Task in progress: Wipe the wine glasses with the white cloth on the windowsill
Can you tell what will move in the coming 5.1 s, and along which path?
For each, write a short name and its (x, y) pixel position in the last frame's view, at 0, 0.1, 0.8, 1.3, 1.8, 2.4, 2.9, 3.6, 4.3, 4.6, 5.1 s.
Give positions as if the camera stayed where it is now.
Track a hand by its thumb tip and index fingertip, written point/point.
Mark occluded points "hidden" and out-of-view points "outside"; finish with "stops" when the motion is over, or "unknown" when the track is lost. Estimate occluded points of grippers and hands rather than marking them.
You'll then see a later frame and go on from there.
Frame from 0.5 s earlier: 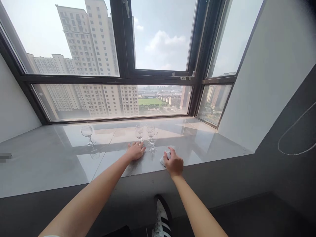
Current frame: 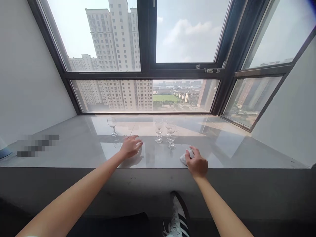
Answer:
clear wine glass: (112, 125) (112, 125) (112, 126) (122, 133) (132, 138) (133, 138) (132, 139) (122, 139) (124, 140) (128, 142) (131, 143)
left hand: (141, 142)/(141, 142) (129, 139)/(129, 140) (118, 133)/(118, 132) (126, 140)/(127, 141) (134, 146)/(129, 150) (137, 144)/(132, 143) (135, 147)/(135, 146) (129, 140)/(130, 148) (133, 141)/(132, 151) (135, 142)/(134, 151) (137, 144)/(136, 152)

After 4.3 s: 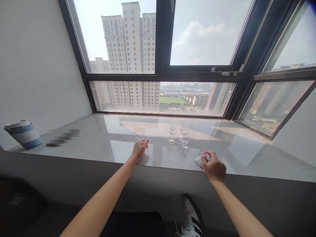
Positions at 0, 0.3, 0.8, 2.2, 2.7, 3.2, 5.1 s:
white cloth: (201, 159) (201, 160) (202, 160) (197, 158) (149, 128) (144, 135) (147, 142)
clear wine glass: (141, 138) (144, 140) (147, 141) (152, 149) (147, 143) (147, 143) (150, 145)
left hand: (148, 140)/(147, 149) (150, 141)/(149, 149) (152, 143)/(151, 151) (155, 149)/(152, 150) (152, 145)/(151, 153) (150, 148)/(148, 153) (151, 149)/(153, 148)
right hand: (204, 154)/(206, 154) (204, 154)/(206, 154) (204, 154)/(206, 154) (198, 151)/(199, 152) (150, 122)/(153, 121) (141, 130)/(144, 129) (138, 144)/(141, 128)

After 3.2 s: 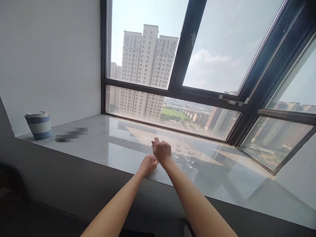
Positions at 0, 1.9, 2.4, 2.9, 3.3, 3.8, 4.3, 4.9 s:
white cloth: (155, 147) (157, 155) (157, 154) (158, 152) (169, 144) (152, 158) (181, 175) (220, 183)
clear wine glass: (155, 155) (156, 158) (156, 157) (157, 156) (154, 153) (143, 149) (145, 147) (151, 147)
left hand: (156, 161)/(154, 166) (157, 163)/(159, 161) (158, 160)/(156, 165) (159, 160)/(156, 167) (158, 157)/(156, 164) (151, 149)/(149, 157) (151, 150)/(152, 157) (154, 151)/(154, 157)
right hand: (153, 142)/(155, 141) (149, 156)/(152, 139) (155, 147)/(153, 141) (158, 139)/(156, 135) (176, 129)/(174, 128) (158, 151)/(157, 151) (182, 171)/(182, 166) (221, 178)/(226, 177)

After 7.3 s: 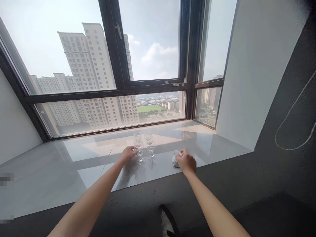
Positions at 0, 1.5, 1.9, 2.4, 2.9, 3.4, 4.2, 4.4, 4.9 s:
clear wine glass: (139, 150) (139, 150) (138, 152) (128, 156) (90, 160) (82, 161) (81, 159) stops
clear wine glass: (138, 144) (91, 149) stops
left hand: (139, 152)/(138, 150) (107, 156)/(104, 156) (142, 160)/(140, 158) (130, 163)/(130, 164) (94, 169)/(94, 171) (88, 167)/(86, 171) (109, 161)/(105, 166) (144, 158)/(140, 151) (151, 156)/(149, 158)

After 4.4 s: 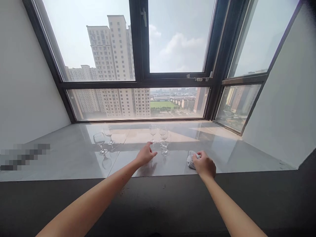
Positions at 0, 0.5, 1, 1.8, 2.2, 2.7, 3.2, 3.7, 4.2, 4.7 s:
clear wine glass: (164, 140) (163, 143) (94, 154) (90, 152) stops
clear wine glass: (163, 135) (163, 135) (163, 135) (163, 135) (163, 135) (164, 137) (156, 135) (120, 138) stops
left hand: (157, 152)/(153, 144) (163, 151)/(162, 153) (101, 158)/(98, 162) (99, 154)/(89, 155) (119, 153)/(115, 157) (162, 145)/(159, 141) (157, 143)/(156, 143) (123, 142)/(121, 144) (121, 141)/(115, 140) (124, 159)/(121, 159)

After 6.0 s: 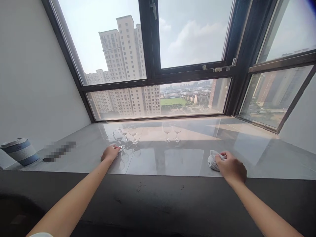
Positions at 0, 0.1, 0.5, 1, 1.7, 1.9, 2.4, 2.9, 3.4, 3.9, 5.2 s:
clear wine glass: (167, 132) (167, 132) (167, 132) (167, 132) (162, 135) (142, 139) (128, 139) (127, 141) (127, 141) hidden hidden
clear wine glass: (177, 132) (177, 132) (177, 132) (177, 132) (177, 132) (177, 132) (177, 132) (177, 132) (176, 131) (132, 145) (128, 145)
left hand: (121, 147)/(118, 150) (121, 146)/(119, 149) (122, 148)/(109, 146) (158, 150)/(158, 149) (163, 149)/(166, 146) (145, 155)/(148, 149) (133, 150)/(132, 146) (167, 149)/(170, 145) (179, 141)/(179, 143) (136, 161)/(138, 155) (127, 158)/(129, 153)

